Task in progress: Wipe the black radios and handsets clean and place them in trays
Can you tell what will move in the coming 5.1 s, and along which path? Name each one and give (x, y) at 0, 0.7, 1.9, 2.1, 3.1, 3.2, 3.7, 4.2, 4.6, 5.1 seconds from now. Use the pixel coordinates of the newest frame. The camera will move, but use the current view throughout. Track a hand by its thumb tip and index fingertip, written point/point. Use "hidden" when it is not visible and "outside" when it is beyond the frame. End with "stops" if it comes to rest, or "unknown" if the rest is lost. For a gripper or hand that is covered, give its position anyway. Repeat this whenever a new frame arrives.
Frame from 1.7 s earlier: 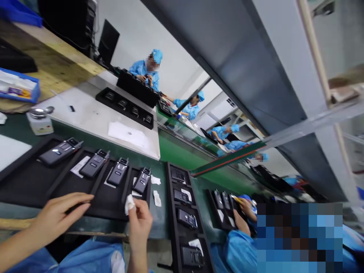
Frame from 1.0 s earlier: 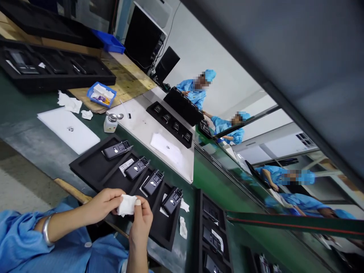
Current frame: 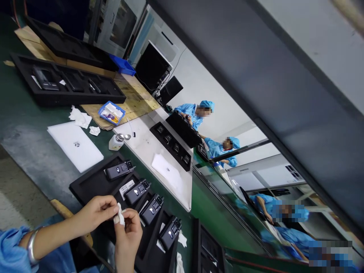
white cleaning wipe: (119, 215) (115, 222) (112, 229) (109, 226) (114, 182) (114, 178) (120, 137) (119, 137) (136, 142) (132, 164)
left hand: (120, 206)/(115, 213) (118, 209)/(113, 215) (117, 225)/(123, 224) (114, 223)/(120, 219) (99, 190)/(107, 184) (99, 186)/(108, 178) (98, 191)/(114, 176) (98, 191)/(114, 176) (98, 190)/(114, 176) (100, 188)/(115, 176)
right hand: (118, 217)/(121, 218) (126, 221)/(125, 223) (118, 227)/(119, 218) (115, 225)/(123, 211) unknown

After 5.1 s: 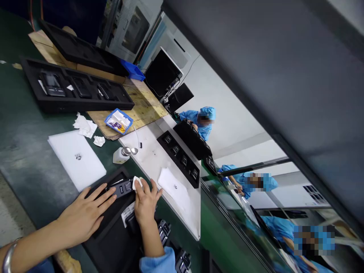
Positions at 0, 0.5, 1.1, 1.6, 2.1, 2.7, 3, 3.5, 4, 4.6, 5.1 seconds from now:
white cleaning wipe: (136, 183) (137, 189) (135, 187) (136, 181) (120, 186) (129, 202) (156, 205) (160, 212) (161, 219) (152, 231) (165, 225)
left hand: (98, 213)/(117, 198) (98, 212)/(118, 198) (101, 211)/(119, 198) (102, 211)/(118, 198) (103, 212)/(118, 197) (98, 209)/(116, 197) (124, 239)/(137, 229) (124, 250)/(143, 242) (125, 251)/(142, 243) (126, 254)/(139, 246) outside/(154, 271)
right hand: (139, 193)/(133, 182) (142, 193)/(134, 184) (138, 194)/(132, 184) (141, 192)/(135, 183) (123, 197)/(119, 188) (136, 210)/(131, 200) (158, 211)/(154, 207) (159, 213)/(156, 212) (161, 220)/(158, 220) (157, 233)/(154, 232) (168, 226)/(165, 226)

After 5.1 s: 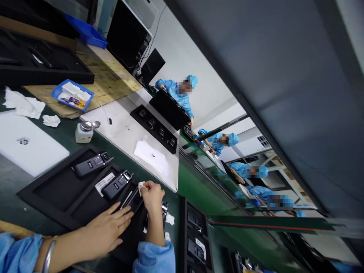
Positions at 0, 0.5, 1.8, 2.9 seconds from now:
white cleaning wipe: (142, 187) hidden (169, 224) (171, 207)
left hand: (119, 236)/(134, 222) (121, 234)/(134, 223) (139, 251)/(149, 240) (146, 250)/(154, 236)

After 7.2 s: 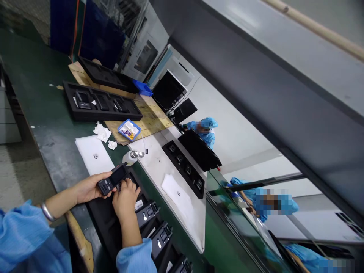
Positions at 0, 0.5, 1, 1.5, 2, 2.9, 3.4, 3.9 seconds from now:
white cleaning wipe: (143, 219) (135, 185) (137, 179) (136, 178) (157, 242) (150, 239) (146, 238) outside
black handheld radio: (113, 180) (116, 186) (122, 194) (123, 196) (122, 193) stops
black handheld radio: (147, 215) (147, 215) (147, 215) (147, 215) (149, 214) (135, 213) (141, 219) (136, 219)
left hand: (113, 174)/(115, 179) (116, 178)/(118, 189) (121, 186)/(124, 192) (116, 200)/(111, 183) (136, 222)/(146, 202) (127, 207)/(130, 210) (136, 208)/(139, 222) (120, 241)/(120, 229)
right hand: (118, 192)/(120, 182) (135, 184)/(132, 179) (136, 175)/(136, 182) (135, 175)/(135, 181) (160, 239)/(154, 237) (135, 218)/(135, 203) (150, 238)/(146, 230) outside

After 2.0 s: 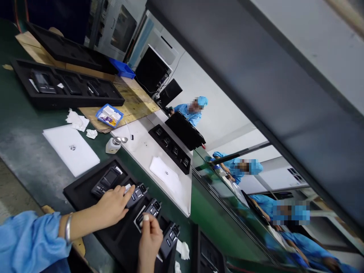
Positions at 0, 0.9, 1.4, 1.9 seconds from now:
white cleaning wipe: (146, 218) (139, 217) (135, 217) (144, 254)
black handheld radio: (134, 196) (117, 198) (127, 201) (123, 203)
left hand: (124, 205)/(133, 186) (111, 193)/(116, 195) (123, 193)/(127, 204) (107, 225)/(108, 214)
right hand: (148, 215)/(143, 215) (124, 201)/(123, 189) (139, 216)/(135, 210) (146, 255)/(144, 244)

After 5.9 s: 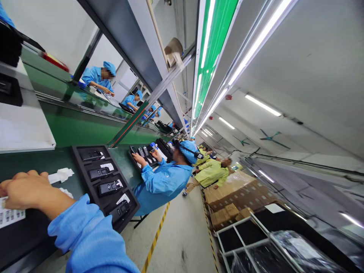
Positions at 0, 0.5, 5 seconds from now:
black handheld radio: hidden outside (13, 218)

